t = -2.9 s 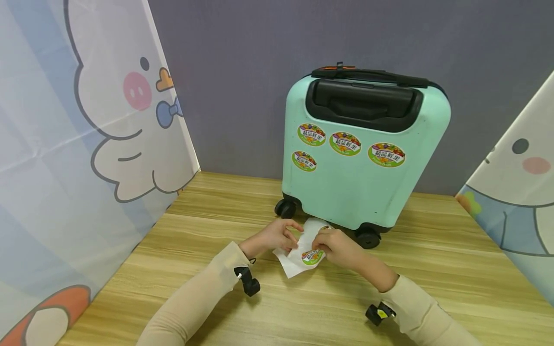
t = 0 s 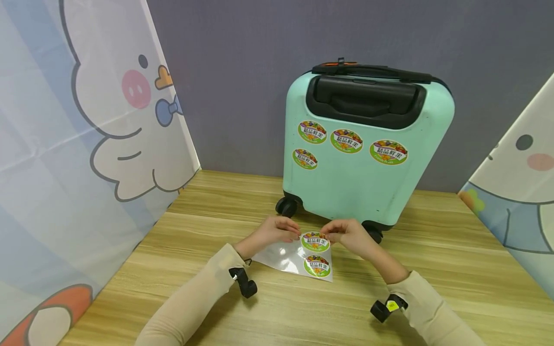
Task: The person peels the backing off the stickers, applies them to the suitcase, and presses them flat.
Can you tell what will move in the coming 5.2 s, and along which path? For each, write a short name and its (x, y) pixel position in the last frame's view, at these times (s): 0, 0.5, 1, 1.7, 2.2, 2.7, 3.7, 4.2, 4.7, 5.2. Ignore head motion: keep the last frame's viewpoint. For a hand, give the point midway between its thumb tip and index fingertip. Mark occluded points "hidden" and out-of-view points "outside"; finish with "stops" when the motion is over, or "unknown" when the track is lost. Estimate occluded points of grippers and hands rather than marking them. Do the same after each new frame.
oval fruit sticker: (315, 242) (317, 239) (316, 238) (317, 226) (318, 218) (320, 211) (327, 199) (329, 190) (331, 185) (333, 180)
left hand: (298, 236) (304, 237) (303, 236) (305, 223) (306, 216) (308, 208) (311, 195) (313, 188) (315, 187) (318, 183)
right hand: (325, 238) (327, 236) (326, 236) (328, 225) (331, 217) (333, 208) (342, 189) (348, 183) stops

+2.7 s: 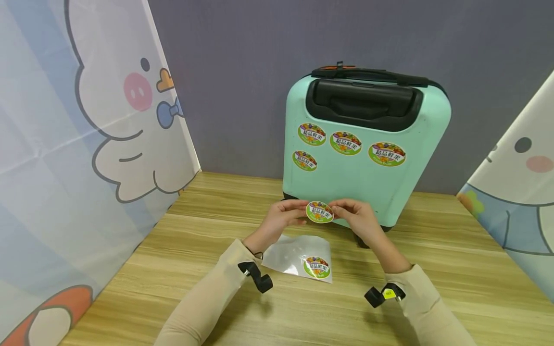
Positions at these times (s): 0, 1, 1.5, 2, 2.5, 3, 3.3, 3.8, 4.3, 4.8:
oval fruit sticker: (319, 212) (326, 200) (328, 192) (331, 186) (333, 181) (334, 178) stops
left hand: (307, 210) (311, 197) (312, 189) (314, 188) (317, 185) (319, 182) stops
right hand: (332, 209) (342, 191) (347, 184) (348, 184) (348, 185) (347, 186) (345, 187) (344, 189) (344, 191) (343, 193)

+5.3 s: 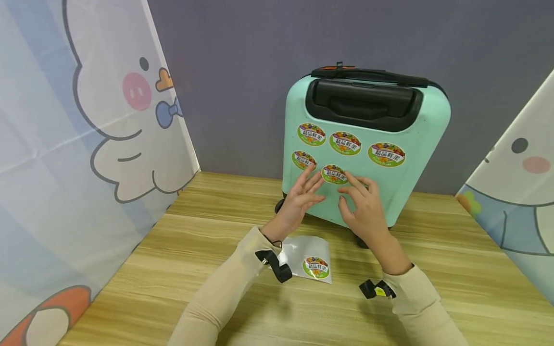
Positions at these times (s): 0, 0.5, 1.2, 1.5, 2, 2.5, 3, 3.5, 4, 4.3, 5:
left hand: (318, 178) (316, 177) (313, 182) (321, 188) (327, 179) (324, 167) (317, 169) (315, 186) (311, 208) (311, 216) (312, 241)
right hand: (343, 195) (343, 191) (346, 185) (345, 188) (340, 183) (339, 178) (345, 181) (347, 192) (342, 207) (334, 218) (326, 235)

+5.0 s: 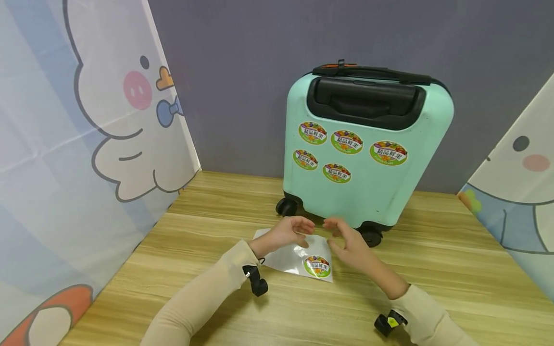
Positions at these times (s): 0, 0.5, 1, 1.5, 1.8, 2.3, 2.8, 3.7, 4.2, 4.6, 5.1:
oval fruit sticker: (318, 266) (315, 264) (312, 261) (313, 264) (312, 261) (312, 256) (314, 249) (317, 249) stops
left hand: (313, 240) (312, 258) (309, 257) (308, 258) (307, 258) (308, 251) (310, 243) (311, 234) stops
right hand: (328, 234) (325, 249) (327, 253) (323, 258) (321, 260) (317, 256) (315, 252) (315, 249) (315, 251) stops

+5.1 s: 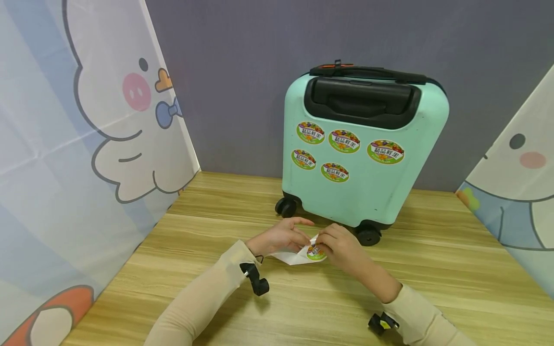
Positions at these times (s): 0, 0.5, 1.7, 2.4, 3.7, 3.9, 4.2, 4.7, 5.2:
white sticker backing sheet: (293, 254) (295, 252) (295, 250) (293, 249) (278, 263) stops
oval fruit sticker: (317, 252) (317, 252) hidden (321, 251) (324, 244) (325, 244) (325, 243) (325, 241) (327, 238)
left hand: (313, 236) (310, 234) (303, 231) (301, 231) (307, 242) (309, 242) (312, 244) (314, 242) (316, 238)
right hand: (318, 249) (320, 249) (321, 255) (325, 251) (331, 241) (333, 241) (334, 239) (336, 237) (338, 233)

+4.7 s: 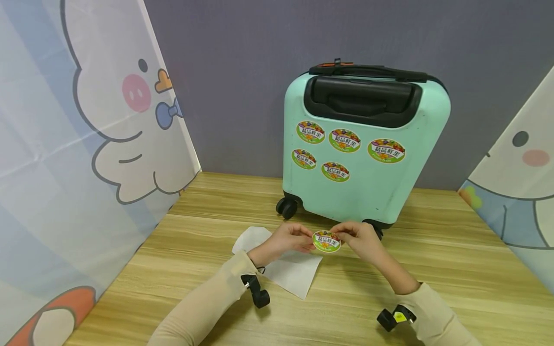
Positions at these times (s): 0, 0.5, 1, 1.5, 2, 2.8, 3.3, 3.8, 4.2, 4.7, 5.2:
oval fruit sticker: (326, 241) (328, 238) (333, 231) (338, 224) (345, 217) (353, 207) (357, 202) (360, 199) (363, 195) (367, 190) (369, 188)
left hand: (315, 242) (316, 238) (320, 232) (325, 225) (332, 219) (341, 210) (344, 206) (344, 205) (347, 202) (351, 198) (353, 196)
right hand: (337, 237) (339, 233) (347, 224) (350, 219) (357, 212) (366, 203) (370, 199) (376, 194) (380, 193) (384, 188) (391, 184)

